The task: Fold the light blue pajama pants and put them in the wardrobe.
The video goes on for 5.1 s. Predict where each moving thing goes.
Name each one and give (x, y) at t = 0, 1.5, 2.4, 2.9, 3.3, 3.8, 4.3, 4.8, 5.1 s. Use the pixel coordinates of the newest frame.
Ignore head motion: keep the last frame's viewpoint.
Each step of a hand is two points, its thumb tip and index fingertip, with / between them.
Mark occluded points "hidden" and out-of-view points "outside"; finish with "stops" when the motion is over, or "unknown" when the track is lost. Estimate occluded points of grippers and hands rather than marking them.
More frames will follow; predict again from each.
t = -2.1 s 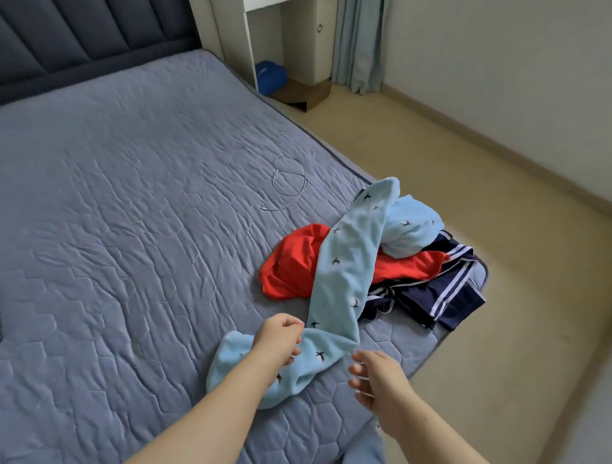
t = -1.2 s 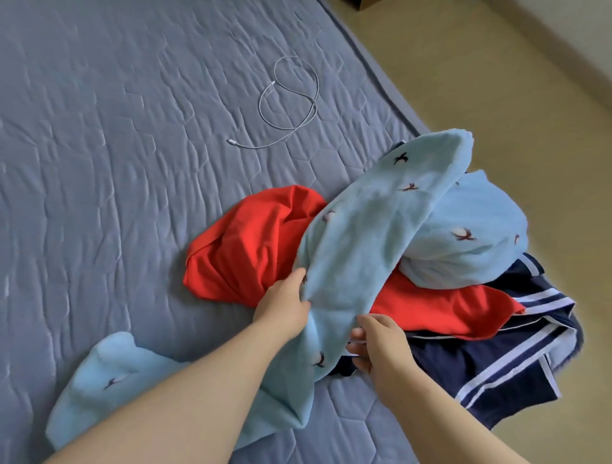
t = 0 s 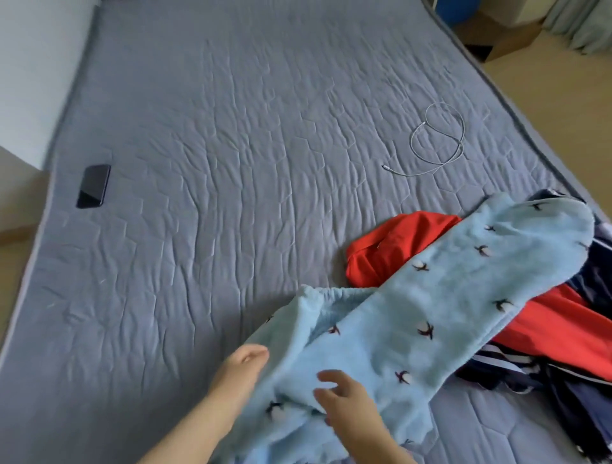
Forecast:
light blue pajama pants: (392, 335) (350, 361) (333, 385) (333, 386) (337, 392) (345, 398) (349, 408) (336, 368) (295, 173)
left hand: (266, 349)/(271, 350) (317, 372)/(340, 368) (317, 374)/(308, 318) (329, 365)/(330, 326) (330, 361)/(336, 337) (336, 334)/(345, 305) (332, 337)/(336, 315) (285, 250)/(295, 245) outside
right hand: (312, 386)/(310, 373) (368, 367)/(371, 362) (365, 371)/(355, 324) (366, 347)/(366, 303) (412, 395)/(406, 398) (373, 369)/(358, 322) (402, 369)/(378, 325) (411, 282)/(386, 250) outside

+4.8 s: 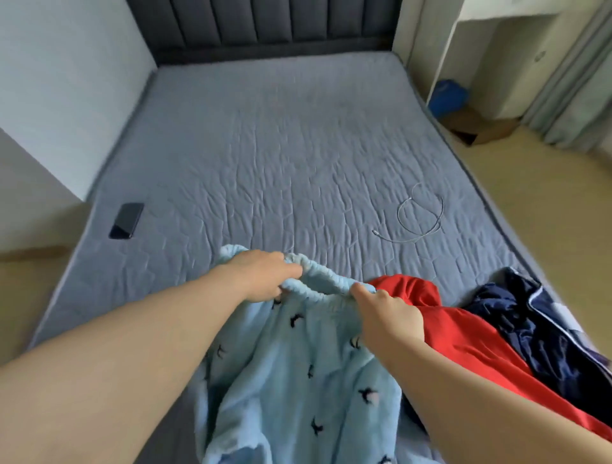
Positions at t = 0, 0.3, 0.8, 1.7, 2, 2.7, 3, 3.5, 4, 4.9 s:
light blue pajama pants: (306, 378) (288, 251) hidden hidden hidden hidden hidden hidden hidden hidden
left hand: (278, 280)/(287, 276) (179, 65)/(209, 69) unknown
right hand: (374, 317)/(358, 288) (465, 100)/(428, 91) unknown

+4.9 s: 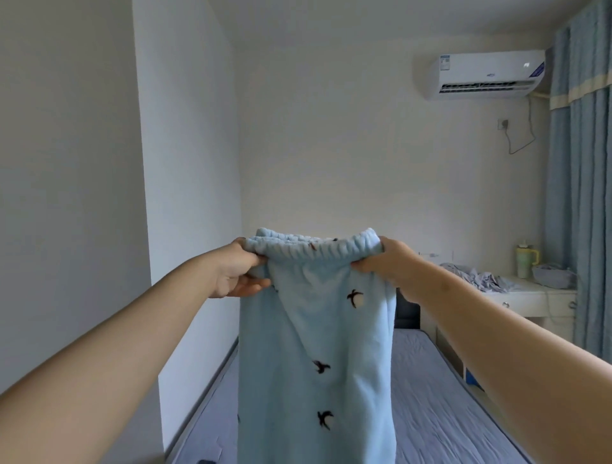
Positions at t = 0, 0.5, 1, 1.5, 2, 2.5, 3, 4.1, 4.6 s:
light blue pajama pants: (316, 364) (303, 394) (291, 320) (297, 326) outside outside outside outside outside
left hand: (270, 256)/(272, 253) (266, 307)/(263, 312) (262, 228)/(249, 217) (253, 245)/(237, 235) outside outside outside outside outside
right hand: (350, 264)/(354, 252) (337, 330)/(344, 330) (338, 228)/(337, 217) (350, 249)/(356, 243) outside outside outside outside outside

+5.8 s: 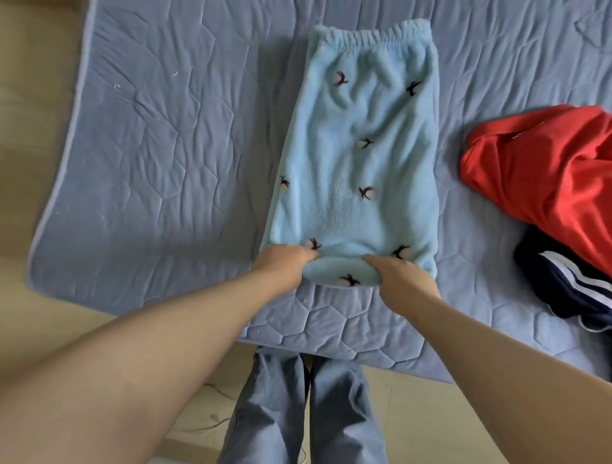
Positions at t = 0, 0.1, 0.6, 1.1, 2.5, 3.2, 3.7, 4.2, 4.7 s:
light blue pajama pants: (356, 167) (352, 196) (343, 349) (361, 282) (353, 249) (333, 284) (224, 307) hidden hidden
left hand: (297, 261)/(323, 249) (294, 294)/(314, 293) (265, 441)/(280, 421) (306, 191)/(341, 184) (320, 214)/(315, 187) (297, 244)/(288, 207) (119, 265)/(107, 214) unknown
right hand: (391, 274)/(361, 247) (394, 307)/(358, 281) outside/(364, 437) (456, 253)/(431, 231) (371, 235)/(400, 210) (381, 266)/(402, 246) (276, 233)/(306, 186) unknown

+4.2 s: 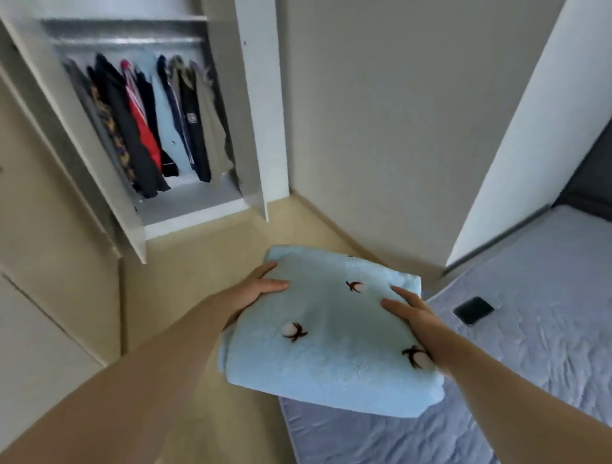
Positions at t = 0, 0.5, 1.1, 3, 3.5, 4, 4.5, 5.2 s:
light blue pajama pants: (333, 330) (144, 188) (112, 87) hidden outside outside outside outside
left hand: (288, 280)/(278, 261) (98, 153)/(93, 148) (62, 60)/(53, 63) unknown
right hand: (379, 295)/(387, 281) (184, 154)/(191, 147) (134, 49)/(139, 46) unknown

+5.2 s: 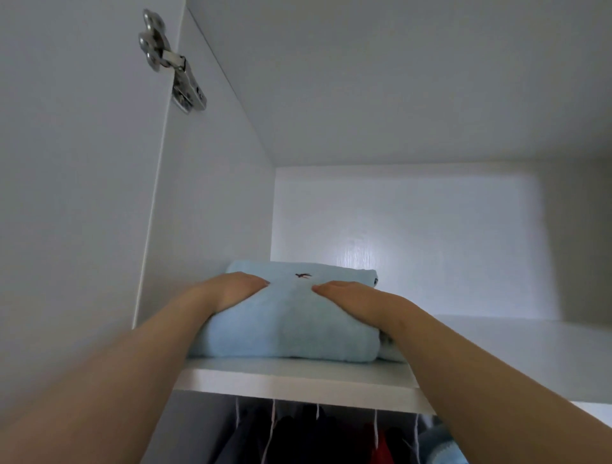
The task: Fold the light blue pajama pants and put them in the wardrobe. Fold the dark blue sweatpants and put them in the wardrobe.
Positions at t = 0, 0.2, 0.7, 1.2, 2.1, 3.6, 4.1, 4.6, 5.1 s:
light blue pajama pants: (292, 314) (291, 312) (289, 309) (268, 309) hidden hidden hidden hidden hidden
left hand: (268, 281)/(275, 282) (264, 283)/(274, 282) (256, 283)/(258, 281) (272, 358)/(283, 338) unknown
right hand: (311, 279)/(308, 288) (313, 279)/(307, 288) (321, 282)/(316, 283) (376, 343)/(375, 301) unknown

